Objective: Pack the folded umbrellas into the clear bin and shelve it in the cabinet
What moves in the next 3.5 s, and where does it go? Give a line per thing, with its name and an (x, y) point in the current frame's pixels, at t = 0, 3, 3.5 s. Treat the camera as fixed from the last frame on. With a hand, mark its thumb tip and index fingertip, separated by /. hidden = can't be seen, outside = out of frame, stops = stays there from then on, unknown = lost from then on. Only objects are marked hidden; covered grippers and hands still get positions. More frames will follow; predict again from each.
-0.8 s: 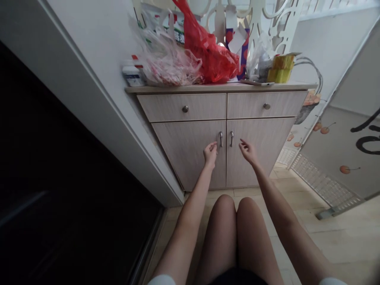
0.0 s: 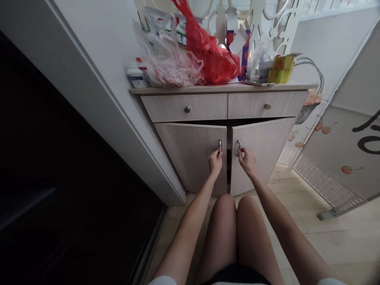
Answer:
left cabinet door: (195, 157) (126, 185) (126, 185)
right cabinet door: (260, 154) (300, 168) (300, 168)
white storage box: hidden (225, 133) (205, 137)
left hand: (221, 152)/(223, 151) (210, 137)/(213, 130) (191, 143)/(193, 137)
right hand: (239, 150)/(239, 151) (243, 129)/(238, 130) (225, 132)/(221, 135)

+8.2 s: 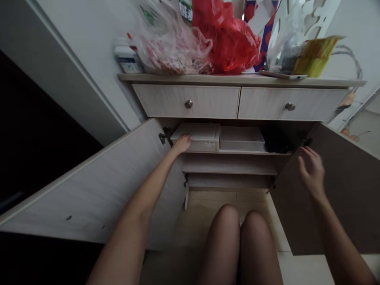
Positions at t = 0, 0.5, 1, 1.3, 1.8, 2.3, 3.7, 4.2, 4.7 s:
left cabinet door: (110, 194) (121, 189) (137, 190) (171, 181) (196, 164) (197, 157) (195, 159) stops
right cabinet door: (332, 194) (332, 194) (312, 187) (299, 183) (277, 168) (272, 160) (274, 162) stops
left hand: (191, 137)/(192, 137) (45, 237)/(14, 227) (77, 237)/(86, 223) (151, 218)/(150, 211) (222, 168)/(222, 166) (229, 152)/(229, 151) (222, 136)/(225, 152) (214, 136)/(220, 153) (217, 136)/(222, 152)

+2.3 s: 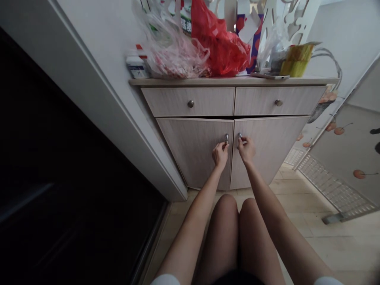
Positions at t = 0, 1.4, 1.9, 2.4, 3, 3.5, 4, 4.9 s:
left cabinet door: (199, 152) (197, 152) (197, 152) (197, 152) (198, 153) (196, 159) (190, 162) (153, 180)
right cabinet door: (266, 150) (267, 151) (267, 151) (267, 151) (267, 152) (272, 158) (280, 158) (319, 180)
left hand: (227, 145)/(228, 144) (220, 131)/(224, 145) (214, 131)/(219, 146) (216, 131)/(221, 146) (227, 143)/(228, 144) (216, 163)/(217, 162) (200, 178)/(202, 175) (126, 209)/(125, 207)

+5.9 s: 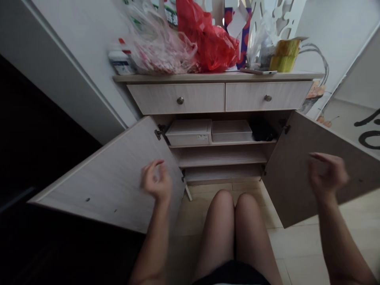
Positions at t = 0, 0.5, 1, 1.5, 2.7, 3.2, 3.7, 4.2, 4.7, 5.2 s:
clear plastic bin: (231, 131) (231, 131) (232, 132) (239, 156) (235, 184) stops
navy folded umbrella: hidden hidden hidden hidden hidden (259, 128) (253, 133) (242, 163) (234, 174) (231, 174)
left hand: (161, 165)/(160, 162) (216, 134)/(217, 136) (215, 134)/(218, 136) (215, 167)/(219, 166) (209, 183)/(211, 182) (208, 181)/(212, 181) (209, 181)/(213, 181) (209, 181)/(211, 181) stops

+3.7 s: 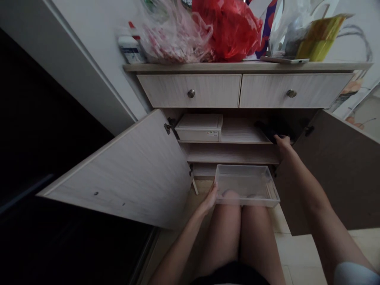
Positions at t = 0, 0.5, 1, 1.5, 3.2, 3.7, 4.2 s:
navy folded umbrella: (268, 132) (255, 167) (244, 176) stops
black folded umbrella: hidden (279, 129) (279, 129) (279, 129) (250, 186) (247, 187) (245, 188)
right hand: (274, 136)/(275, 136) (275, 170)/(269, 164) (259, 182)/(253, 174) (259, 180)/(253, 173) (274, 183)/(272, 182) (270, 185)/(264, 185) (273, 161)/(271, 161)

